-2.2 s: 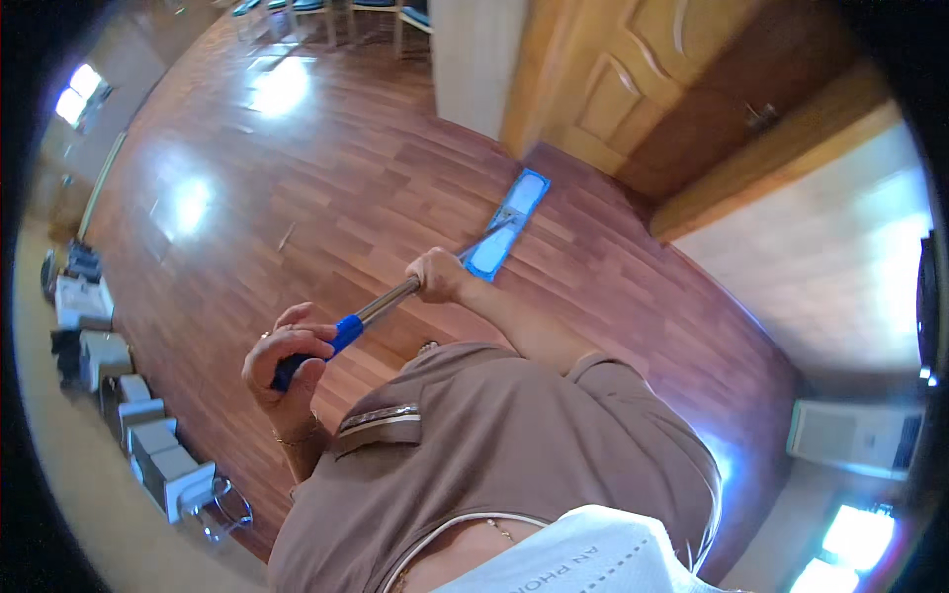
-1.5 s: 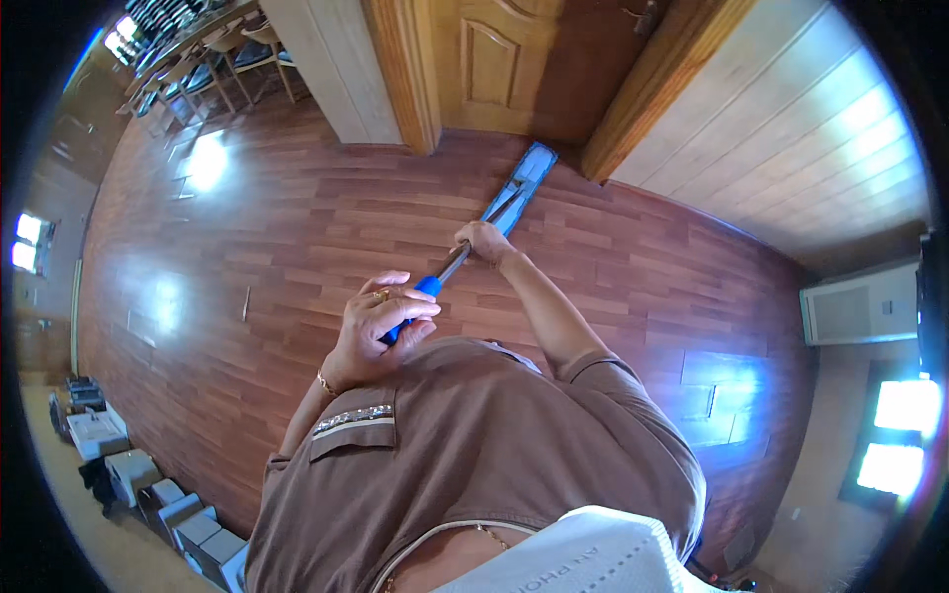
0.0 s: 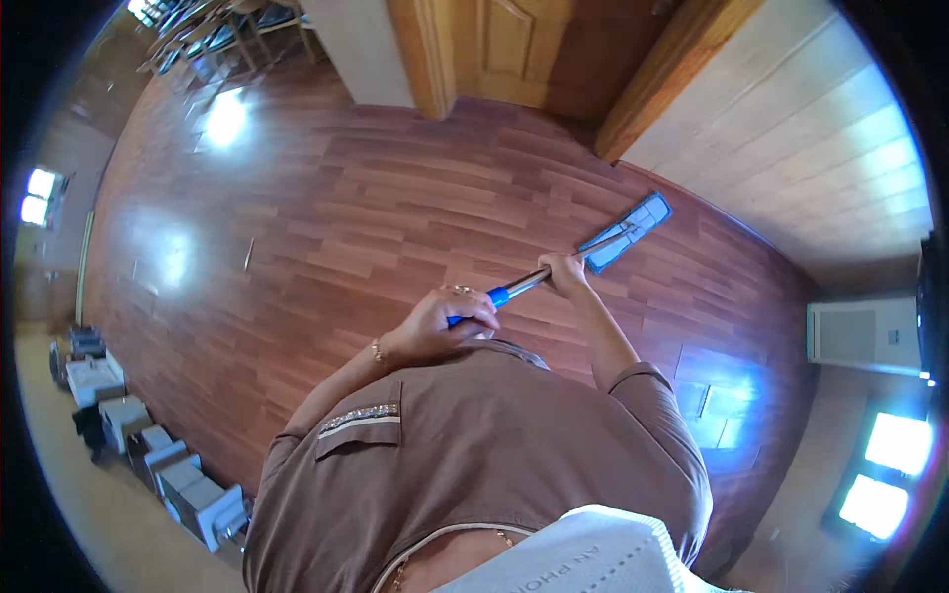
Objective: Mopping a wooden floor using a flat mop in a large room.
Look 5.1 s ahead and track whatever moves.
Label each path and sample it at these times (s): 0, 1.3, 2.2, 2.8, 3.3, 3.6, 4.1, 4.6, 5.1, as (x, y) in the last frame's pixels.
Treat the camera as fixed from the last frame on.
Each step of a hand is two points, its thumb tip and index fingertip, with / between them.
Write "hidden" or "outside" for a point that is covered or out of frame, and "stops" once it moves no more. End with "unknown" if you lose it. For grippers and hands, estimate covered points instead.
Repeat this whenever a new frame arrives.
flat mop with blue head and metal handle: (537, 277) (515, 444) (718, 367) (729, 440) (724, 497) (713, 493) (682, 470) (561, 493) (454, 462)
left hand: (487, 330)/(493, 328) (450, 590)/(450, 570) (720, 421)/(721, 422) (755, 498)/(749, 489) outside/(744, 586) outside outside outside outside
right hand: (544, 280)/(542, 276) (504, 402)/(503, 402) (696, 338)/(698, 345) (698, 403)/(699, 410) (675, 444)/(678, 454) (670, 443)/(674, 455) (624, 416)/(640, 419) (514, 433)/(528, 417) (438, 394)/(453, 383)

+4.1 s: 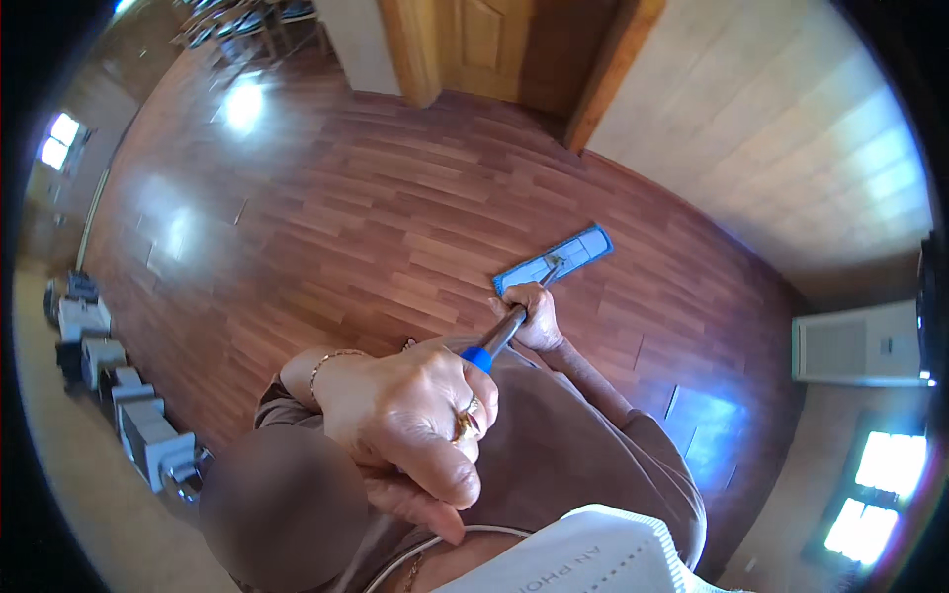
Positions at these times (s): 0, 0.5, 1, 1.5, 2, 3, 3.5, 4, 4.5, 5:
flat mop with blue head and metal handle: (513, 319) (357, 304) (297, 287) (271, 304) (386, 391) (503, 555) (425, 543) (297, 536) (249, 487) (230, 432)
left hand: (453, 539)/(450, 500) (351, 506)/(322, 470) (211, 415)/(210, 404) (157, 437)/(167, 411) (233, 513)/(251, 500) outside outside/(313, 592) outside/(239, 587) (230, 576)/(227, 566) (230, 501)/(229, 511)
right hand: (492, 305)/(513, 315) (375, 305)/(394, 295) (336, 285)/(350, 277) (318, 292)/(332, 288) (421, 357)/(422, 350) (522, 512)/(521, 508) (462, 494)/(464, 492) (328, 494)/(339, 484) (277, 456)/(285, 445) (254, 403)/(253, 400)

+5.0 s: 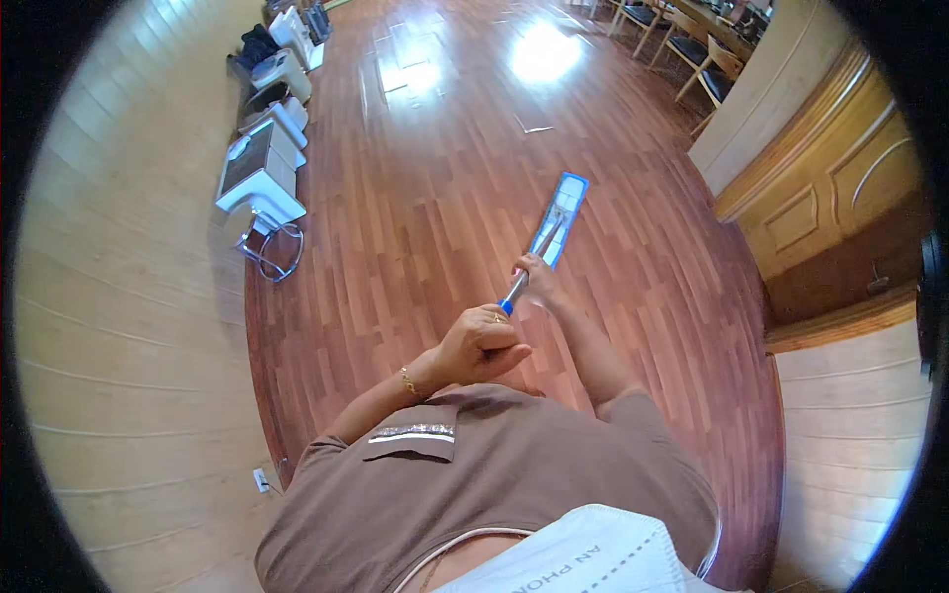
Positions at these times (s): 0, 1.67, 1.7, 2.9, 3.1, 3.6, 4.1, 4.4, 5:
flat mop with blue head and metal handle: (520, 283) (470, 382) (470, 394) (512, 566) (511, 572) (510, 585) outside outside outside
left hand: (527, 356)/(493, 358) (314, 470)/(321, 451) (318, 485)/(324, 468) outside/(474, 570) (510, 592)/(497, 574) outside outside outside (515, 554)/(520, 543)
right hand: (516, 279)/(518, 275) (487, 353)/(497, 359) (491, 362)/(500, 368) (514, 538)/(516, 540) (512, 543)/(512, 547) (524, 529)/(530, 531) (567, 578)/(588, 566) outside outside

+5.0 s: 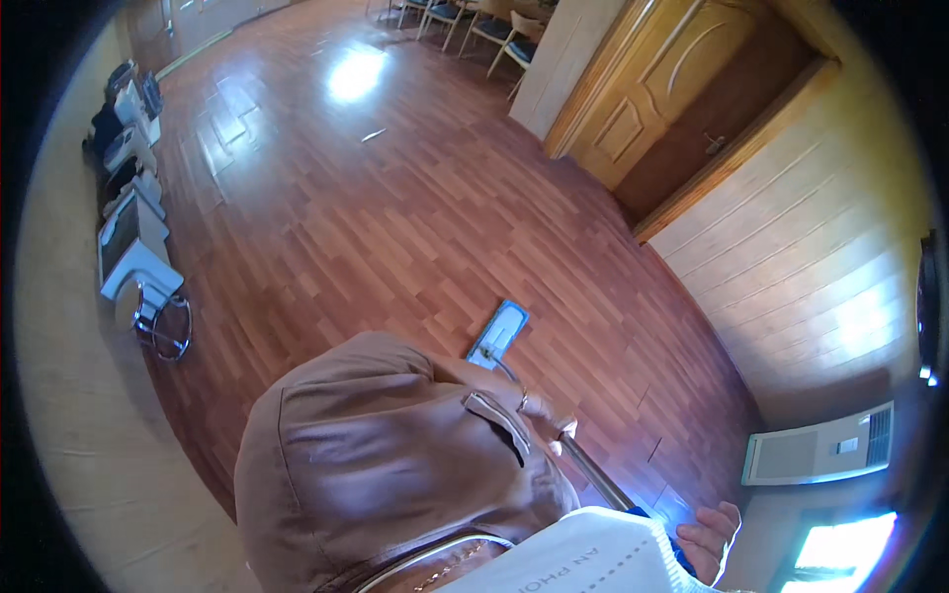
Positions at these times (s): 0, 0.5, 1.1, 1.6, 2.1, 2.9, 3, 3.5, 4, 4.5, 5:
flat mop with blue head and metal handle: (581, 460) (500, 360) (388, 258) (323, 268) (283, 332) (296, 332) (304, 324) (408, 314) (538, 406) (577, 460) (484, 428)
left hand: (551, 445)/(547, 433) (493, 371)/(492, 358) (402, 265)/(398, 254) (343, 266)/(332, 265) (299, 329)/(290, 338) (313, 330)/(303, 337) (324, 321)/(314, 326) (419, 317)/(410, 314) (532, 399)/(524, 388) (561, 453)/(558, 445) (483, 413)/(479, 409)
right hand: (665, 563)/(688, 544) (570, 456)/(588, 443) (386, 313)/(386, 293) (361, 313)/(346, 284) (344, 318)/(327, 299) (354, 349)/(349, 330) (363, 356)/(359, 335) (448, 410)/(454, 387) (570, 531)/(597, 510) (672, 589)/(679, 569) (613, 583)/(611, 540)

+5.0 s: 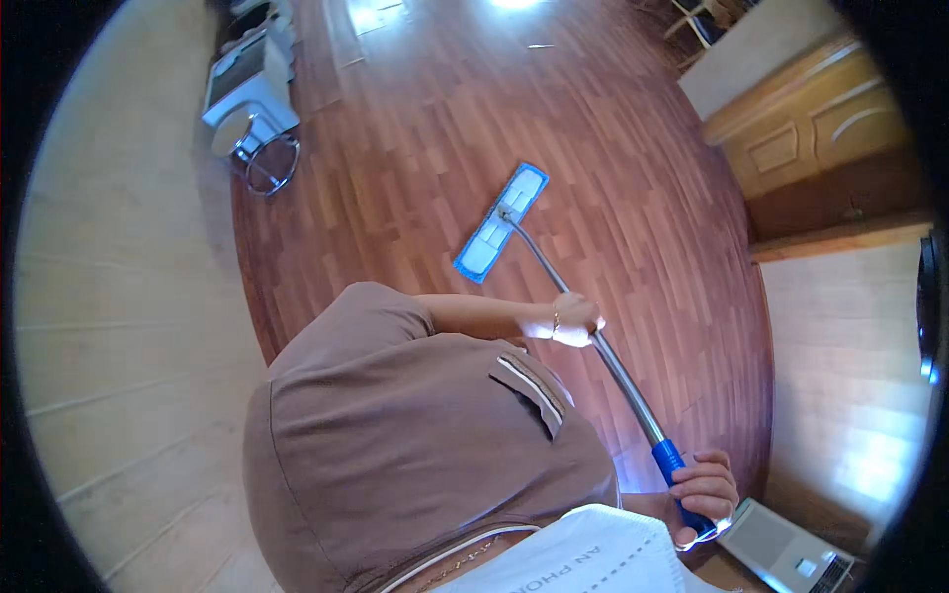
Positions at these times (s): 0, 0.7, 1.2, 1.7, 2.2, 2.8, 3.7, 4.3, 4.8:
flat mop with blue head and metal handle: (602, 345) (411, 289) (322, 308) (306, 319) (325, 343) (341, 390) (361, 386) (315, 411) (309, 380)
left hand: (586, 336)/(584, 331) (435, 281)/(432, 278) (352, 297)/(350, 295) (321, 288)/(322, 291) (342, 311)/(334, 319) (356, 360)/(350, 370) (414, 335)/(413, 326) (292, 571)/(243, 548) (235, 522)/(218, 511)
right hand: (678, 548)/(692, 502) (481, 481)/(479, 414) (368, 411)/(366, 379) (348, 396)/(340, 377) (388, 404)/(376, 386) (410, 420)/(389, 408) (410, 564)/(375, 552) (348, 377)/(351, 356) (353, 334)/(348, 334)

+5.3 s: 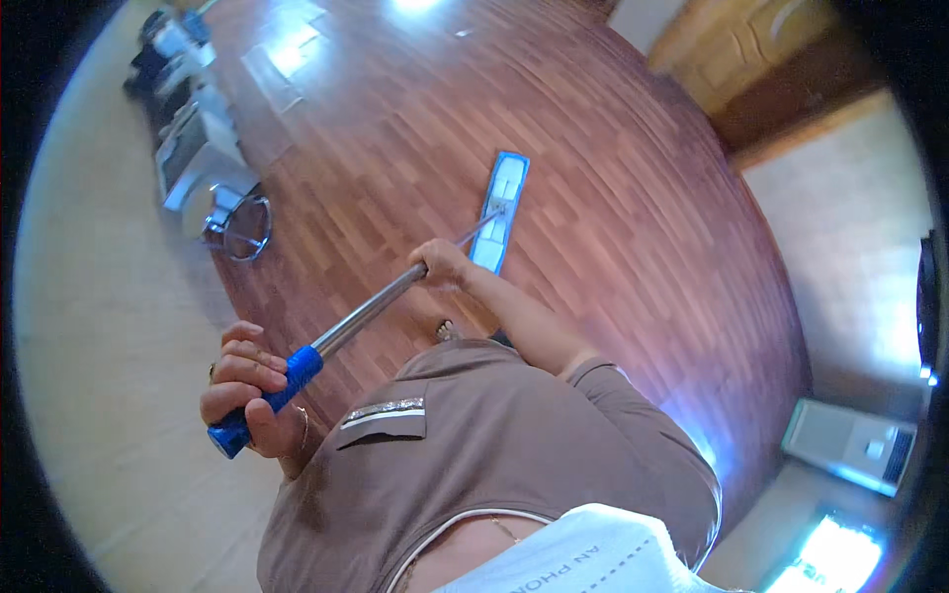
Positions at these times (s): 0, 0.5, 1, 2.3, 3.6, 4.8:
flat mop with blue head and metal handle: (403, 280) (414, 241) (435, 206) (513, 422) (619, 441) (671, 454)
left hand: (258, 408)/(260, 395) (167, 253)/(179, 247) (191, 77)/(205, 83) (527, 267)/(540, 257) (629, 541)/(653, 512) outside
right hand: (420, 280)/(421, 273) (441, 249)/(445, 246) (467, 246)/(473, 244) (504, 414)/(492, 429) (574, 402)/(582, 419) outside

